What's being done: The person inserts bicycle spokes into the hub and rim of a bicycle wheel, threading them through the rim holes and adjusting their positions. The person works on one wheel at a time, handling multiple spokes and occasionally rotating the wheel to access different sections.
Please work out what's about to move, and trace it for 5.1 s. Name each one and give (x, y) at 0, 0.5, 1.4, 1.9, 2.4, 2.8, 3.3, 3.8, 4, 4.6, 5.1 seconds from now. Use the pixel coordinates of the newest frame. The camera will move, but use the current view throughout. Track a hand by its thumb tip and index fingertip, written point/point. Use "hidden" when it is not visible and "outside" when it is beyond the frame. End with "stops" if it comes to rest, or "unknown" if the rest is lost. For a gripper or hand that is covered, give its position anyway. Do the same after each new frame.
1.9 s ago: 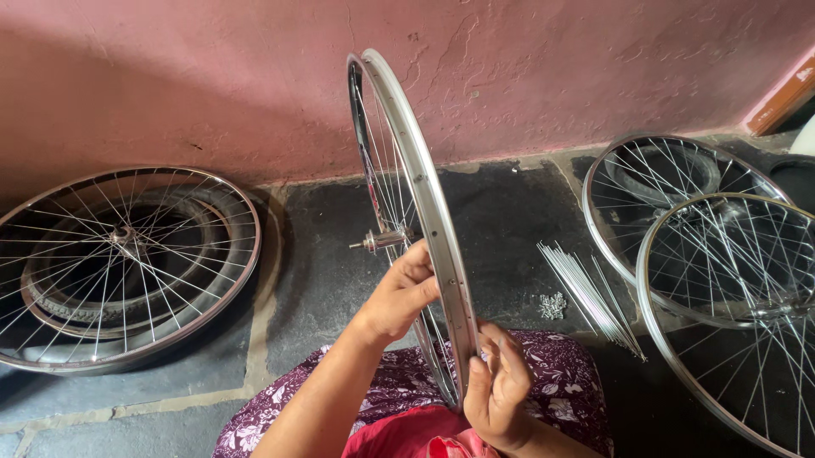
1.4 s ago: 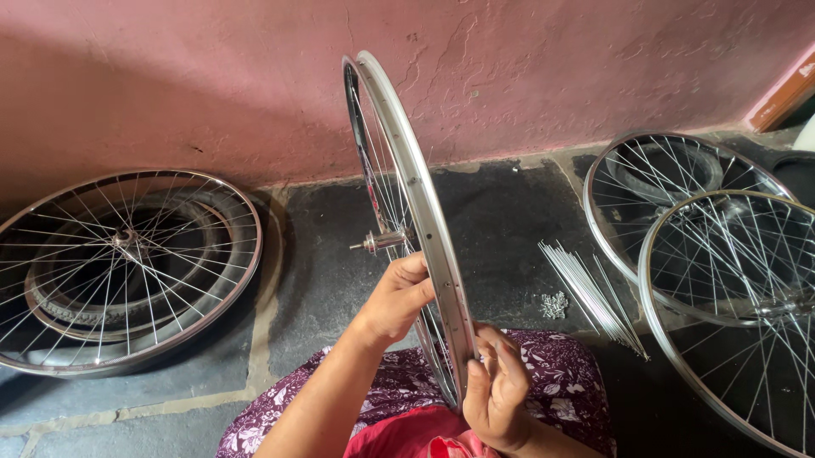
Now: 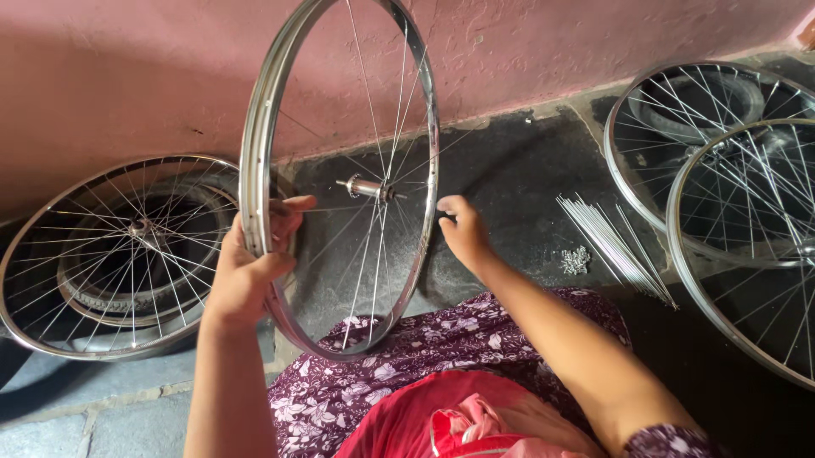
partly laced silver bicycle wheel: (350, 181) (356, 180) (381, 180) (375, 185) (397, 186) (380, 185) (372, 200) (344, 209) (338, 204) (354, 196) (404, 189)
left hand: (288, 262)/(285, 217) (285, 273)/(284, 227) (316, 278)/(327, 222) (336, 287)/(343, 234) (347, 310)/(357, 261) (365, 337)/(358, 290) (346, 255)/(364, 212) (304, 357)/(306, 302) (288, 349)/(295, 290) (310, 331)/(318, 284) (446, 237)/(434, 212)
right hand: (440, 221)/(436, 208) (430, 167)/(449, 156) (459, 149)/(467, 129) (378, 193)/(346, 172) (391, 174)/(392, 164) (393, 179)/(390, 174) (384, 222)/(377, 205) (541, 237)/(542, 226) (571, 261)/(571, 253) (541, 240)/(544, 236) (480, 328)/(482, 320)

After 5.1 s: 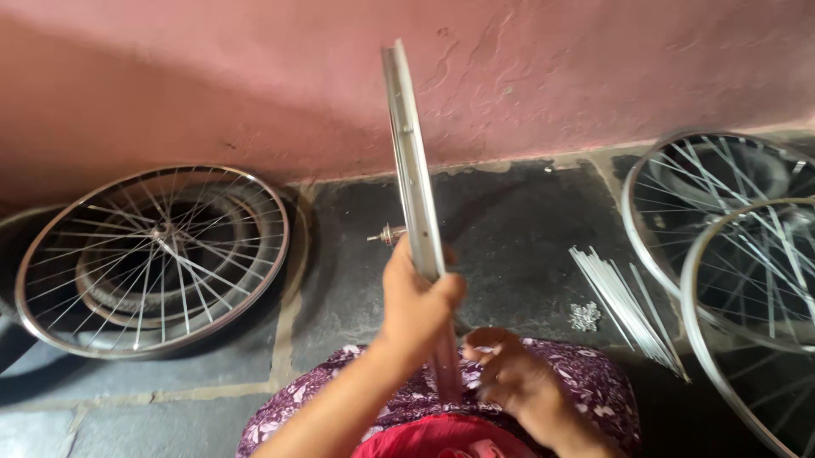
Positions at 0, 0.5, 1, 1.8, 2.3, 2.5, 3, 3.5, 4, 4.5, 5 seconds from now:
partly laced silver bicycle wheel: (420, 229) (423, 246) (434, 240) (431, 243) (432, 245) (430, 245) stops
small silver spoke nipple: hidden hidden hidden (531, 311) (476, 272) (478, 272) hidden hidden hidden hidden hidden
left hand: (456, 283)/(448, 256) (434, 301)/(480, 289) (470, 273)/(480, 281) (471, 278)/(480, 280) (476, 273)/(482, 267) (475, 270)/(481, 265) (468, 272)/(478, 266) (463, 272)/(476, 264) (462, 282)/(472, 270) (457, 279)/(469, 273) (459, 271)/(473, 274)
right hand: (481, 379)/(484, 372) (465, 438)/(469, 424) (469, 430)/(472, 419) (542, 320)/(541, 303) (486, 287)/(479, 271) (487, 284)/(482, 271) (482, 294)/(479, 279) (495, 300)/(479, 276) (488, 357)/(502, 310) (484, 402)/(514, 345) (483, 400)/(507, 345)

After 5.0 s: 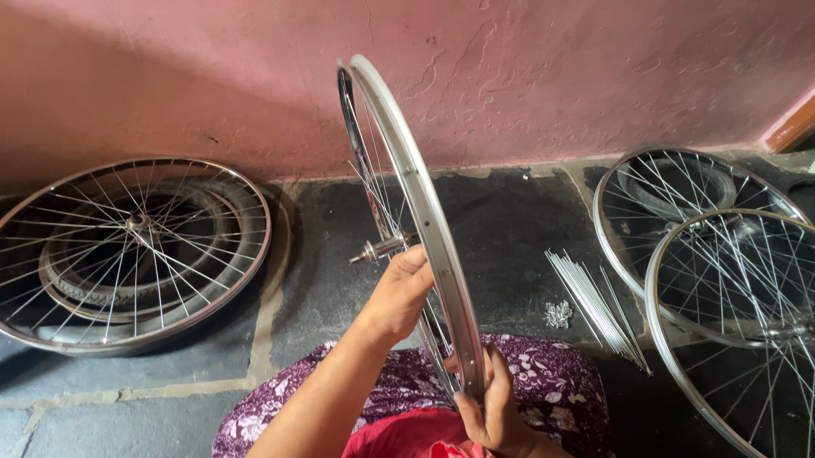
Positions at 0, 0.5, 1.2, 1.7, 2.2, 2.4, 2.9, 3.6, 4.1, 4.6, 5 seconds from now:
partly laced silver bicycle wheel: (407, 239) (409, 239) (408, 238) (413, 239) (413, 226) (384, 216) (383, 209) (403, 194) (381, 206) (387, 222) (383, 218)
left hand: (441, 265)/(454, 268) (442, 267)/(454, 271) (441, 270)/(460, 269) (447, 267)/(456, 261) (418, 249)/(430, 220) (389, 271)/(378, 216) (280, 251)/(303, 193) (335, 205)/(361, 155) (319, 266)/(330, 205) (305, 321)/(320, 260) (342, 346)/(333, 308)
right hand: (460, 393)/(484, 339) (461, 393)/(487, 342) (459, 392)/(486, 343) (461, 389)/(489, 341) (441, 366)/(461, 314) (384, 395)/(390, 332) (418, 290)/(406, 271) (381, 266)/(375, 254) (379, 210)/(368, 192) (379, 206)/(384, 205) (388, 224)/(382, 218)

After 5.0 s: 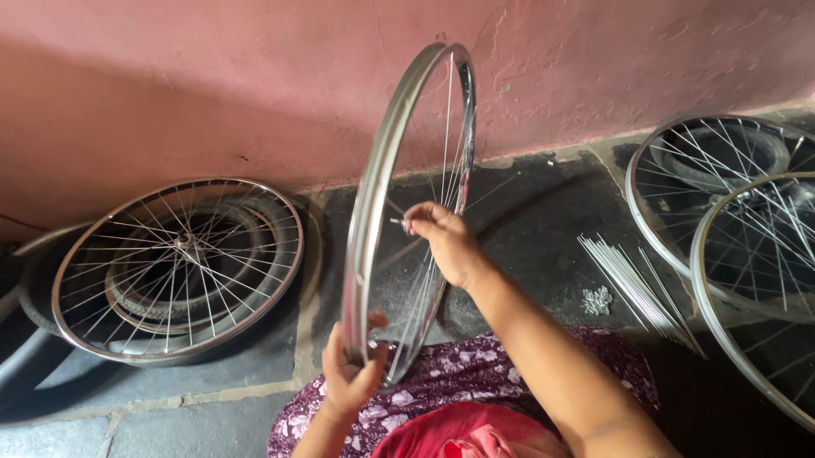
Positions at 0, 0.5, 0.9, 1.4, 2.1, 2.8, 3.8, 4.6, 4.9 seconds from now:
partly laced silver bicycle wheel: (410, 216) (404, 231) (389, 239) (384, 230) (404, 229) (440, 230) (452, 227) (435, 233) (446, 233)
left hand: (381, 344)/(369, 308) (371, 308)/(387, 244) (328, 392)/(337, 311) (319, 372)/(318, 289) (348, 347)/(361, 275) (503, 301)/(488, 271) (491, 276)/(494, 294) (470, 263)/(469, 283) (475, 275)/(481, 283)
right hand: (415, 222)/(409, 216) (414, 258)/(411, 247) (528, 268)/(527, 260) (589, 308)/(589, 301) (570, 277)/(570, 268) (480, 414)/(479, 403) (488, 428)/(489, 422) (486, 408)/(487, 402) (492, 407)/(491, 396)

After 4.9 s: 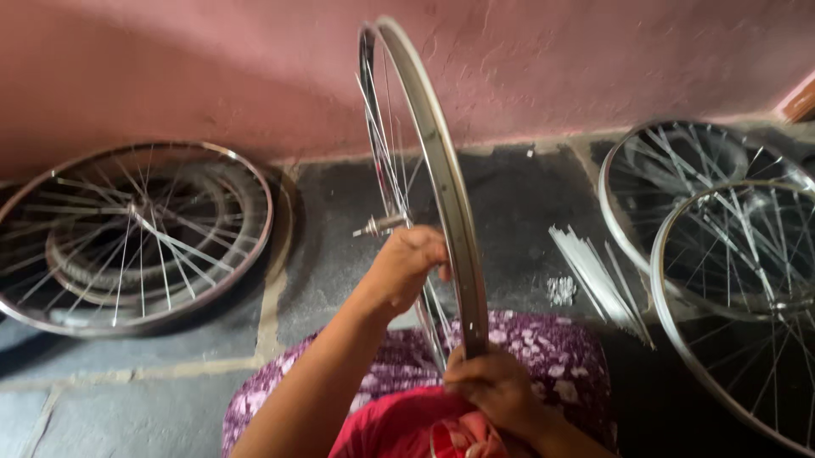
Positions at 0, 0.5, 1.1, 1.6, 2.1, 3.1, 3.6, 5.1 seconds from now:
partly laced silver bicycle wheel: (418, 214) (425, 214) (421, 216) (414, 209) (404, 204) (393, 185) (383, 198) (345, 194)
left hand: (444, 259)/(450, 266) (454, 246)/(462, 248) (442, 243)/(453, 242) (430, 243)/(437, 242) (410, 247)/(414, 247) (380, 247)/(393, 241) (391, 252)/(404, 246) (293, 252)/(288, 189)
right hand: (451, 388)/(451, 378) (548, 300)/(547, 286) (463, 256)/(464, 237) (440, 259)/(445, 242) (427, 272)/(432, 245) (409, 289)/(412, 249) (433, 304)/(432, 267) (396, 315)/(384, 299)

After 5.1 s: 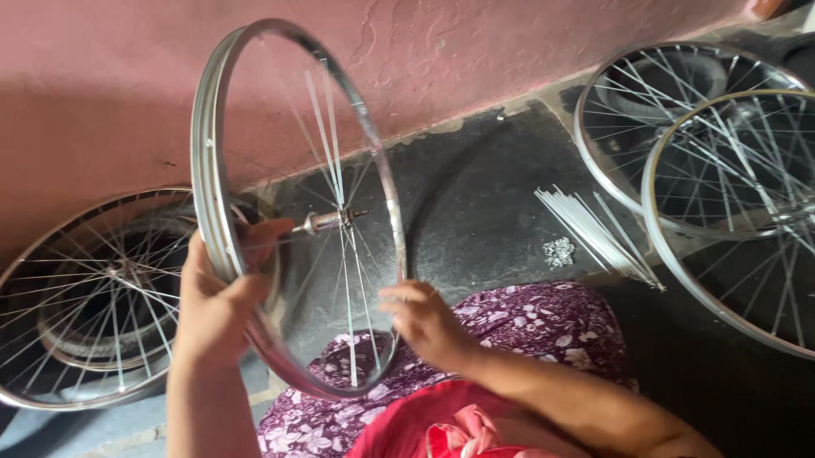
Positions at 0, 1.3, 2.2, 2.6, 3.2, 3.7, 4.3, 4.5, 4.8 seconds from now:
partly laced silver bicycle wheel: (308, 214) (325, 202) (338, 222) (352, 199) (346, 223) (334, 228) (298, 234) stops
left hand: (269, 285)/(247, 224) (256, 270)/(254, 214) (303, 324)/(296, 267) (350, 335)/(324, 304) (314, 360)/(315, 293) (291, 391)/(291, 349) (293, 362)/(300, 355) (293, 369)/(299, 361) (299, 369)/(303, 356)
right hand: (396, 318)/(379, 305) (383, 176)/(374, 164) (354, 200)/(358, 187) (359, 209)/(352, 203) (401, 241)/(395, 233) (565, 231)/(559, 227) (568, 240)/(565, 244) (565, 243)/(563, 247) (562, 246)/(560, 247)

